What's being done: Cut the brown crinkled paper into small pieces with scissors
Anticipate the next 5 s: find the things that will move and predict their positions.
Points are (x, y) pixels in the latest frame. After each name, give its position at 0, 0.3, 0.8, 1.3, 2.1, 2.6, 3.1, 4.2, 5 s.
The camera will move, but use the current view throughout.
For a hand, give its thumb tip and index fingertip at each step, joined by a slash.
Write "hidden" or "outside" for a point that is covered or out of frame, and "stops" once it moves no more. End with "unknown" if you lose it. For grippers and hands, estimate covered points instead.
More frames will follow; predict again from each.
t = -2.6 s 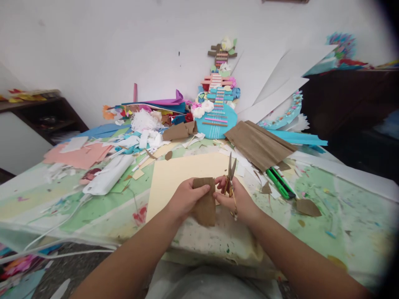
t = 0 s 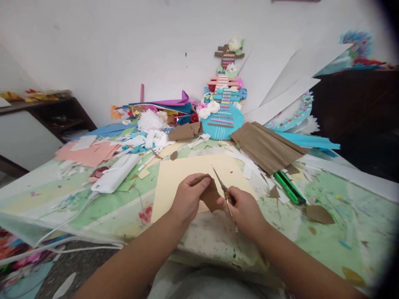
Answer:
gold-handled scissors: (226, 194) (223, 193) (221, 192) (220, 193) (219, 194) (220, 192) (221, 194) (227, 194) (234, 185)
brown crinkled paper strip: (211, 194) (206, 186) (205, 188) (205, 187) (205, 188) (206, 187) (206, 191) (210, 195) (206, 201)
left hand: (209, 179)/(208, 177) (199, 172)/(199, 169) (200, 173)/(199, 169) (200, 172)/(196, 170) (199, 173)/(196, 171) (202, 175)/(199, 171) (203, 176)/(202, 173) (206, 179)/(207, 176) (206, 182)/(213, 184)
right hand: (215, 199)/(230, 205) (215, 199)/(229, 204) (213, 201)/(226, 204) (213, 202)/(226, 203) (212, 203)/(225, 204) (213, 200)/(227, 205) (215, 202)/(228, 207) (216, 198)/(229, 206) (223, 203)/(232, 191)

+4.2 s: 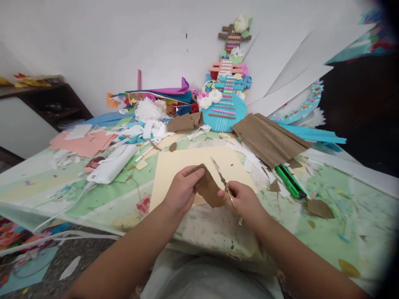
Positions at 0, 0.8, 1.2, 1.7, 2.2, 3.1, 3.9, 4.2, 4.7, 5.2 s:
gold-handled scissors: (226, 186) (234, 178) (228, 185) (228, 183) (228, 180) (226, 184) stops
brown crinkled paper strip: (209, 187) (204, 193) (202, 192) (205, 197) (214, 197) (209, 204) (214, 211) (213, 213) (210, 192) (216, 210)
left hand: (205, 170)/(206, 168) (205, 174)/(212, 176) (201, 168)/(211, 173) (211, 181)/(216, 180) (218, 189)/(222, 183) (217, 182)/(216, 186) (214, 184)/(222, 186) (214, 188)/(220, 191) (209, 181)/(211, 181) (216, 186)/(218, 188)
right hand: (215, 191)/(228, 198) (222, 196)/(232, 184) (227, 204)/(237, 186) (227, 195)/(236, 183) (228, 189)/(234, 181) (228, 191)/(233, 184) (229, 192)/(234, 184) (231, 195)/(234, 185) (227, 193)/(235, 188) (232, 195)/(235, 184)

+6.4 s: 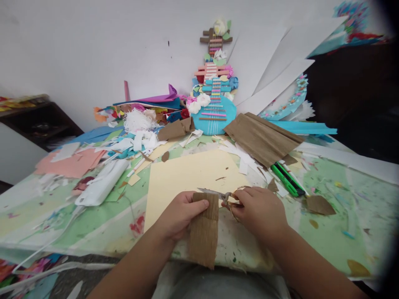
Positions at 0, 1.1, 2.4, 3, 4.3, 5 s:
gold-handled scissors: (224, 197) (223, 200) (235, 189) (245, 186) hidden (236, 171)
brown crinkled paper strip: (204, 230) (213, 239) (203, 226) (209, 203) (180, 195) (180, 195)
left hand: (212, 204)/(214, 205) (218, 211)/(218, 213) (216, 210)/(218, 206) (191, 181)/(190, 179) (214, 184)/(214, 191) (217, 184)/(224, 188)
right hand: (230, 202)/(239, 203) (228, 207)/(231, 200) (221, 205)/(227, 201) (224, 198)/(234, 194) (231, 197)/(221, 179) (223, 185)/(221, 187)

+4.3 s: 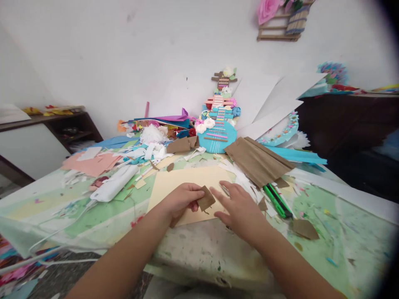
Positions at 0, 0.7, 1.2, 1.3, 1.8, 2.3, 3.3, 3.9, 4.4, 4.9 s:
small brown crinkled paper piece: (206, 199) (209, 194) (211, 196) (212, 197) (210, 199) (212, 201) (213, 201) (212, 203) stops
left hand: (207, 194)/(207, 200) (209, 194)/(215, 198) (209, 196)/(206, 211) (209, 197)/(207, 212) (211, 200)/(214, 208) (213, 204)/(213, 213) (214, 207)/(208, 213) (216, 207)/(212, 217) (216, 209)/(211, 221) (219, 210)/(214, 220)
right hand: (221, 208)/(214, 191) (215, 195)/(213, 198) (216, 194)/(217, 197) (216, 195)/(218, 197) (216, 198)/(216, 196) (215, 197)/(214, 202) (215, 198)/(214, 199) (213, 198)/(214, 202) (213, 198)/(214, 202) (215, 203)/(215, 204)

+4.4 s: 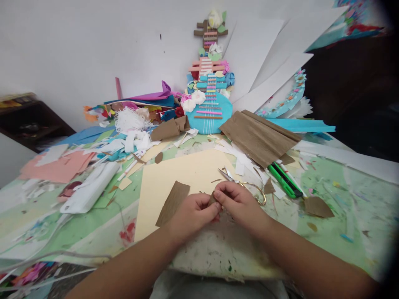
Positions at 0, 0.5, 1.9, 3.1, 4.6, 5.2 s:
gold-handled scissors: (234, 180) (234, 180) hidden (235, 179) (217, 195) (220, 197)
small brown crinkled paper piece: (213, 199) (213, 201) (210, 188) (191, 180) (204, 197) (205, 199)
left hand: (220, 205)/(215, 219) (223, 206)/(218, 218) (213, 192)/(212, 191) (196, 178)/(197, 179) (207, 190)/(202, 189) (208, 192)/(201, 193)
right hand: (215, 193)/(217, 198) (218, 199)/(218, 201) (220, 189)/(219, 186) (241, 188)/(244, 188) (220, 209)/(228, 208) (219, 214)/(230, 205)

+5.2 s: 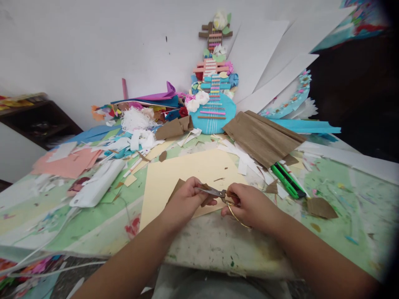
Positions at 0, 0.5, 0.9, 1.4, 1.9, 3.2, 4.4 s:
gold-handled scissors: (223, 194) (224, 195) (231, 187) (232, 183) (229, 184) (217, 188) (220, 193)
small brown crinkled paper piece: (208, 196) (209, 197) (209, 197) (214, 199) (215, 203) (207, 192) (207, 191)
left hand: (211, 189)/(205, 190) (213, 190)/(206, 190) (211, 192)/(204, 191) (218, 198)/(212, 191) (213, 203)/(224, 199) (208, 185)/(204, 178) (204, 183)/(203, 184)
right hand: (221, 211)/(233, 203) (228, 206)/(233, 204) (221, 201)/(232, 199) (221, 200)/(226, 196) (220, 198)/(225, 199) (210, 203)/(222, 200) (213, 210)/(227, 202)

